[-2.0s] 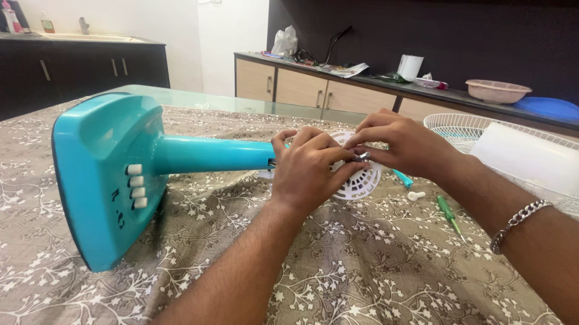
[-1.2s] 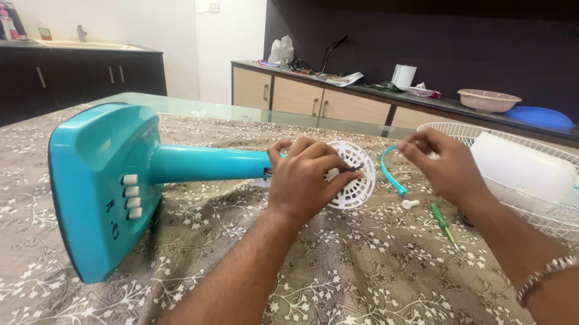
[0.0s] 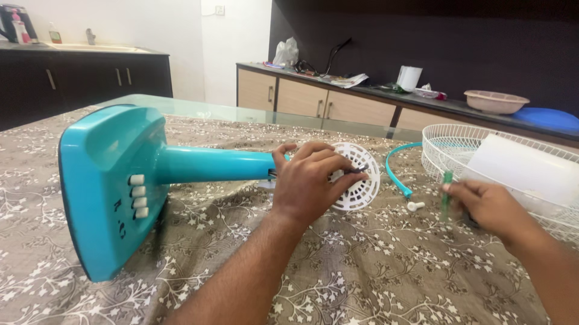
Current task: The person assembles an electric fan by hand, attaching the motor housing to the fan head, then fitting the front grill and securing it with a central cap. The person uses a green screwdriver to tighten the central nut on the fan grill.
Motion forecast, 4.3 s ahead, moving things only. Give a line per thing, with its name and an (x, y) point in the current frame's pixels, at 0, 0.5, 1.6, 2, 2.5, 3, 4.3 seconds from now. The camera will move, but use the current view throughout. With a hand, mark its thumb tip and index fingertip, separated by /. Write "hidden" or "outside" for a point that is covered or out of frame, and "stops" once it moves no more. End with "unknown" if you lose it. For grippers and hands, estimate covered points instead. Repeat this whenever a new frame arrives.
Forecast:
green screwdriver: (446, 199) (405, 135) (388, 154) (389, 154) (390, 147) (377, 154) (385, 141)
right hand: (449, 190)/(451, 208) (414, 129)/(418, 107) (382, 152)/(396, 142) (381, 152)/(394, 143) (380, 150)/(396, 139) (369, 161)/(387, 127) (374, 147)/(403, 113)

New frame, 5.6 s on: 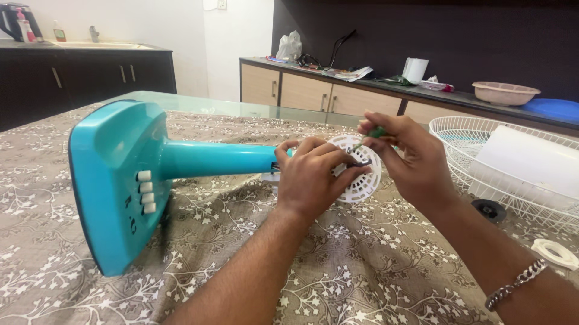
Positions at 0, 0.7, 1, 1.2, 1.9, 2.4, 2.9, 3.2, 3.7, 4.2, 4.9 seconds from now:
green screwdriver: (370, 136) (370, 137) (374, 136) (370, 128) (375, 130) (424, 115) (423, 122) (409, 130) (411, 129) (393, 139) (380, 139)
right hand: (370, 144)/(367, 116) (373, 141)/(371, 112) (369, 140)/(370, 111) (377, 131)/(376, 97) (380, 134)/(380, 100) (420, 119)/(408, 110) (413, 128)/(405, 123) (402, 140)/(393, 133) (409, 129)/(411, 119) (386, 141)/(394, 131) (374, 139)/(381, 111)

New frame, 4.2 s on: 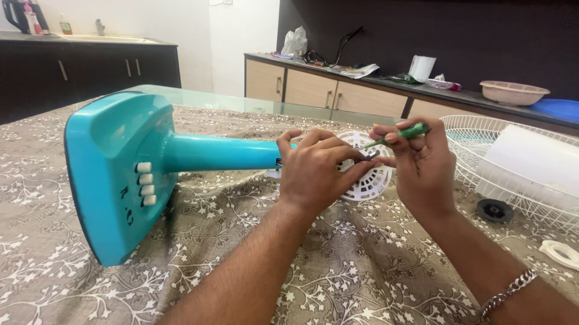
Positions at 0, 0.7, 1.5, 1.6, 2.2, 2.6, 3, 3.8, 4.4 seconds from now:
green screwdriver: (401, 135) (387, 133) (380, 131) (380, 130) (378, 134) (381, 129) stops
right hand: (394, 136)/(401, 126) (381, 134)/(389, 105) (377, 134)/(379, 108) (388, 131)/(382, 107) (377, 135)/(377, 109) (383, 130)/(380, 104) (380, 132)/(382, 104) (380, 134)/(379, 105) (380, 136)/(377, 107)

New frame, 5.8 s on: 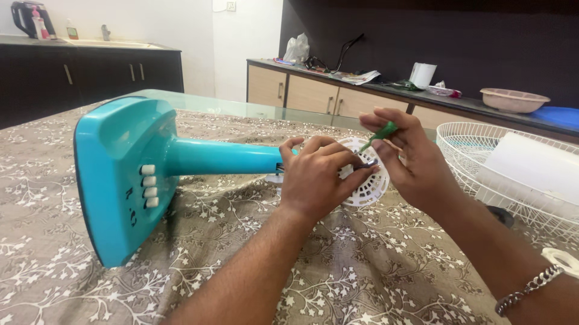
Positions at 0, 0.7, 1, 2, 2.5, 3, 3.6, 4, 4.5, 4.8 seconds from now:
green screwdriver: (379, 135) (375, 137) (382, 141) (458, 235) (473, 258) hidden hidden hidden hidden hidden
small metal screw: hidden hidden hidden hidden hidden hidden (392, 185) (370, 173) stops
left hand: (376, 173)/(355, 172) (373, 173)/(353, 172) (372, 170)/(353, 172) (368, 174)/(352, 168) stops
right hand: (378, 147)/(378, 116) (377, 148)/(375, 124) (377, 149)/(385, 132) (435, 216)/(440, 206) (413, 223)/(414, 220) (423, 211)/(415, 210) (402, 189)/(394, 184) (381, 174)/(373, 170) (375, 180)/(371, 172) (370, 177)/(367, 169)

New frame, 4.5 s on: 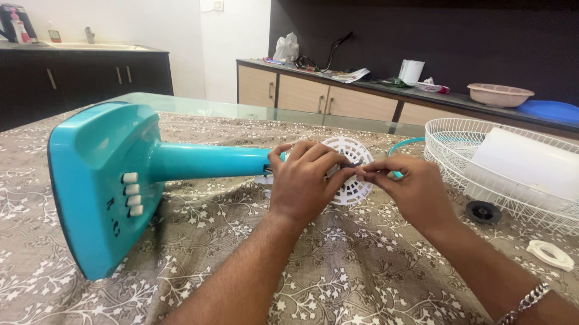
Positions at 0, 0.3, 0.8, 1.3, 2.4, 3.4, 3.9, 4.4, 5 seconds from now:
green screwdriver: hidden hidden hidden hidden (437, 224) (402, 160) (400, 158) (389, 157) (378, 160)
right hand: (367, 178)/(363, 170) (362, 176)/(359, 168) (359, 174)/(364, 167) (362, 178)/(363, 168) (423, 218)/(430, 211) (394, 162)/(414, 147) (391, 160)/(410, 146) (386, 163)/(391, 137) (373, 163)/(376, 142)

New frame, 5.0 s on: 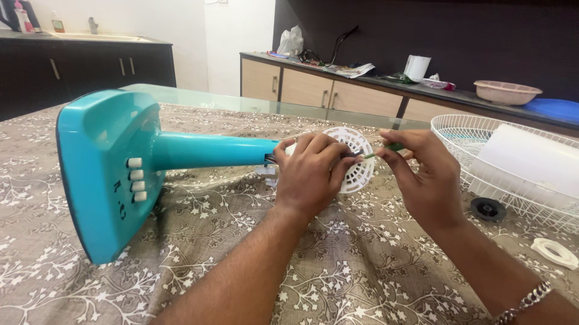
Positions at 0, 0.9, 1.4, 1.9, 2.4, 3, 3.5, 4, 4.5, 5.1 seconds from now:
right hand: (380, 154)/(384, 133) (376, 150)/(378, 126) (377, 156)/(385, 134) (381, 155)/(387, 135) (382, 158)/(392, 135) (383, 156)/(391, 125) (385, 160)/(392, 128) (382, 160)/(386, 138) (389, 153)/(395, 122) (378, 165)/(383, 136)

